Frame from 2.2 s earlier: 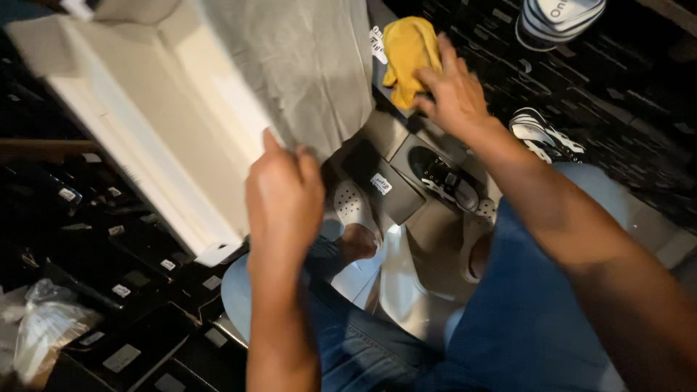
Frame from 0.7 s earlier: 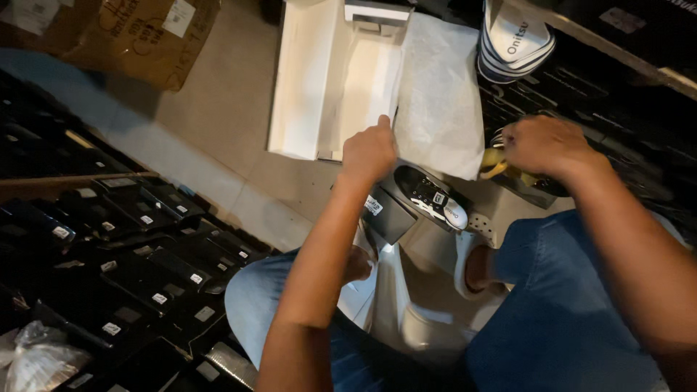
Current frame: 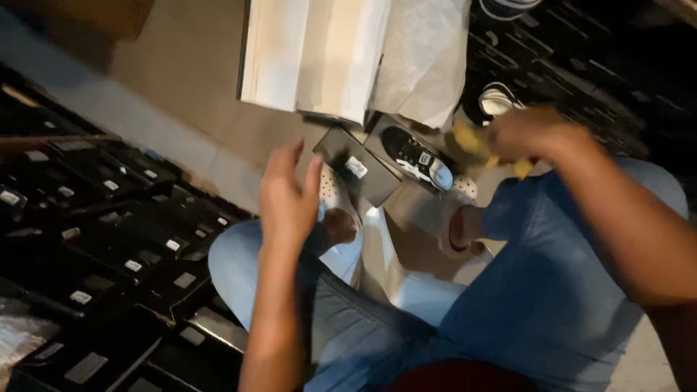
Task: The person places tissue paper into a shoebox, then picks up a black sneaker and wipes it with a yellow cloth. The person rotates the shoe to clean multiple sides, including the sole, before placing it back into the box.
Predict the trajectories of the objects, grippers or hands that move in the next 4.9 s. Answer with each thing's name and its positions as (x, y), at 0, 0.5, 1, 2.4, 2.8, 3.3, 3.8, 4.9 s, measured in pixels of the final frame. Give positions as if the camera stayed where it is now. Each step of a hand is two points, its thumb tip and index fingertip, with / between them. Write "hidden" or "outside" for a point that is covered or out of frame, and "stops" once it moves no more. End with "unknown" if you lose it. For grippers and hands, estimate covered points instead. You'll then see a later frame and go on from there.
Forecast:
yellow cloth: (479, 147) (403, 204) (415, 200) (495, 363) outside outside outside outside
black sneaker with white stripes: (499, 103) (499, 103) (499, 103) outside outside outside outside (542, 383)
left hand: (317, 164)/(304, 148) (399, 206)/(396, 183) (405, 199)/(406, 196) (477, 358)/(498, 339) outside outside outside outside
right hand: (496, 151)/(501, 161) (395, 206)/(396, 201) (529, 130)/(549, 113) outside outside outside outside outside

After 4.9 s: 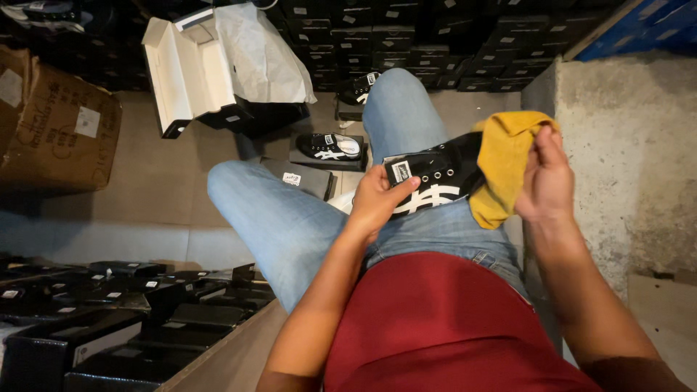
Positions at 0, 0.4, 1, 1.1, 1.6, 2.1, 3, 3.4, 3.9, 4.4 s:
yellow cloth: (504, 163) (486, 135) (518, 48) (489, 98) (363, 118) (401, 50) outside outside outside (447, 8)
black sneaker with white stripes: (433, 180) (429, 163) (295, 17) (281, 25) (264, 12) outside outside outside outside outside
left hand: (417, 184)/(404, 182) (432, 207)/(430, 190) (325, 126)/(307, 71) (315, 135)/(293, 71) (325, 128)/(314, 87) (374, 73)/(360, 38) (384, 78)/(383, 76) outside (352, 65)/(351, 50) (351, 83)/(333, 48)
right hand: (547, 136)/(542, 136) (525, 109)/(521, 101) (599, 44)/outside (510, 120)/(520, 70) (386, 167)/(374, 110) (410, 106)/(406, 5) outside unknown

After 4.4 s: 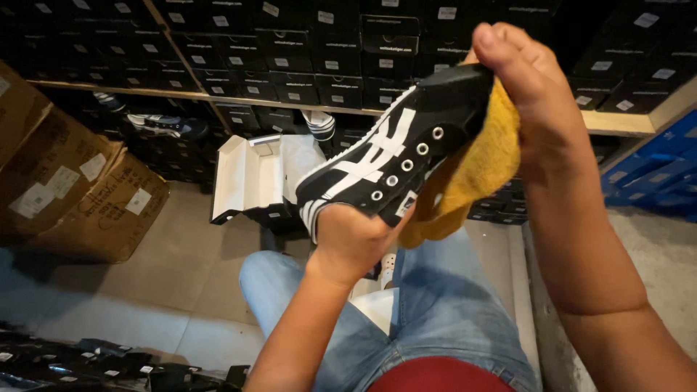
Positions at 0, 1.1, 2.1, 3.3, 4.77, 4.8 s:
yellow cloth: (479, 163) (394, 197) (414, 170) (446, 209) (469, 188) (467, 187)
black sneaker with white stripes: (394, 147) (356, 120) (378, 111) (387, 142) (416, 178) (416, 178)
left hand: (411, 196)/(404, 175) (337, 148)/(360, 150) (390, 157)/(381, 132) (353, 164)/(381, 149) (414, 205)/(406, 222) (413, 206)/(406, 224)
right hand: (480, 42)/(496, 71) (408, 200)/(404, 154) (416, 194)/(413, 142) (419, 187)/(420, 166) (491, 151)/(480, 130) (487, 155)/(482, 131)

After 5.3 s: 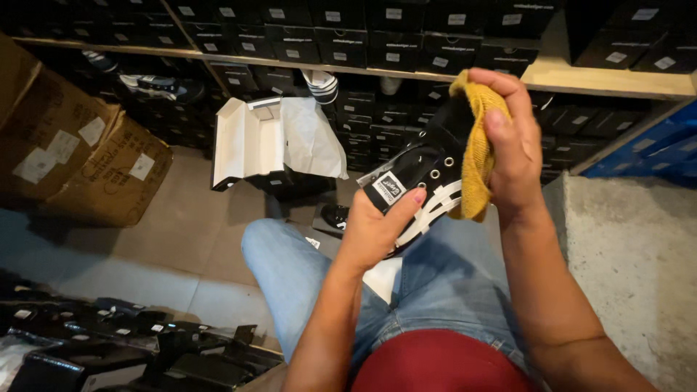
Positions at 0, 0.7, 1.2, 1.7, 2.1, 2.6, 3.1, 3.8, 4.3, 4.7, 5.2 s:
yellow cloth: (477, 147) (437, 192) (427, 194) (385, 156) (387, 190) (392, 184) (401, 260) (375, 207) (379, 210) (390, 163) (397, 222)
black sneaker with white stripes: (427, 174) (411, 187) (400, 178) (366, 172) (338, 179) (336, 169) (351, 180) (340, 188) (338, 180) (362, 216) (316, 188)
left hand: (423, 200)/(425, 192) (394, 185)/(410, 191) (403, 186)/(376, 139) (372, 189)/(350, 144) (297, 171)/(289, 131) (308, 172)/(285, 137) (315, 161)/(322, 154) (317, 181)/(318, 162) (311, 184)/(311, 169) (312, 188)/(310, 170) (262, 179)/(260, 163)
right hand: (493, 121)/(477, 85) (444, 140)/(446, 99) (446, 138)/(423, 123) (389, 202)/(376, 167) (381, 233)/(368, 201) (365, 244)/(353, 211) (412, 207)/(387, 179) (374, 227)/(358, 193) (373, 260)/(346, 235) (412, 156)/(409, 118) (376, 275)/(366, 256)

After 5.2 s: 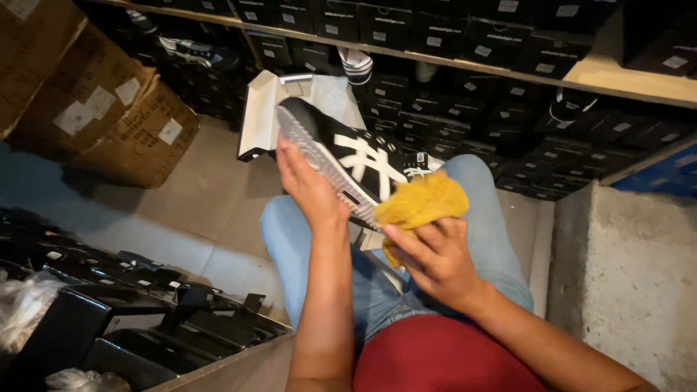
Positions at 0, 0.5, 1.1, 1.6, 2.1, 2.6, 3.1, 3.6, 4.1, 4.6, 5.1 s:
yellow cloth: (423, 207) (414, 211) (430, 201) (443, 193) (447, 201) (443, 206) (480, 181) (500, 170) (452, 207) (445, 204) (436, 206)
black sneaker with white stripes: (346, 163) (380, 152) (373, 143) (372, 135) (391, 127) (382, 136) (431, 178) (405, 167) (427, 165) (419, 163) (411, 162)
left hand: (296, 148)/(294, 133) (368, 153)/(387, 159) (387, 164)/(422, 170) (399, 154)/(364, 156) (423, 180)/(351, 145) (383, 162)/(378, 142) (448, 226)/(442, 142) (419, 200)/(390, 151) (433, 224)/(404, 141) (424, 182)/(396, 147) (408, 181)/(387, 150)
right hand: (394, 257)/(387, 236) (411, 245)/(401, 245) (447, 186)/(458, 174) (440, 177)/(458, 164) (448, 174)/(453, 175) (432, 202)/(449, 183) (502, 141)/(494, 130) (541, 182)/(526, 140) (444, 202)/(479, 148) (431, 189)/(460, 148) (423, 204)/(459, 149)

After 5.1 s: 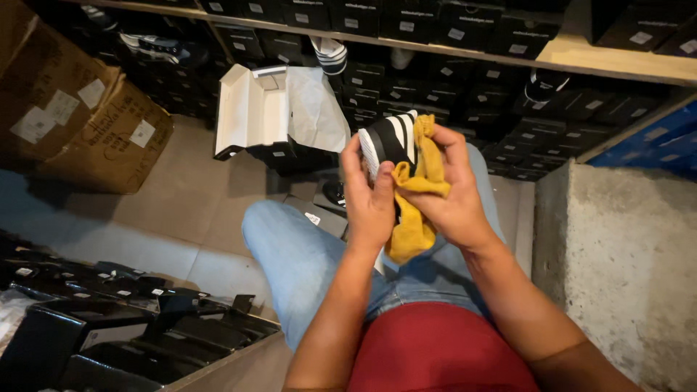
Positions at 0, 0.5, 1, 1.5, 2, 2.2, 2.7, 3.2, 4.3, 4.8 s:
yellow cloth: (417, 194) (409, 181) (426, 180) (362, 206) (428, 204) (416, 201) (460, 162) (536, 141) (615, 129) (603, 132)
black sneaker with white stripes: (389, 150) (378, 143) (322, 156) (289, 165) (304, 190) (335, 176) (387, 137) (433, 151) (482, 179) (465, 195)
left hand: (387, 170)/(365, 139) (369, 164)/(357, 143) (272, 164)/(270, 150) (227, 172)/(245, 160) (214, 171)/(245, 145) (258, 161)/(278, 138) (305, 159)/(268, 145) (422, 180)/(389, 167) (475, 239)/(466, 231) unknown
right hand: (404, 193)/(437, 135) (402, 180)/(429, 135) (442, 197)/(451, 159) (373, 263)/(346, 224) (455, 187)/(443, 173) (426, 205)/(422, 175) (462, 165)/(468, 149) (534, 160)/(546, 140) (580, 146)/(629, 126) (575, 143)/(624, 118)

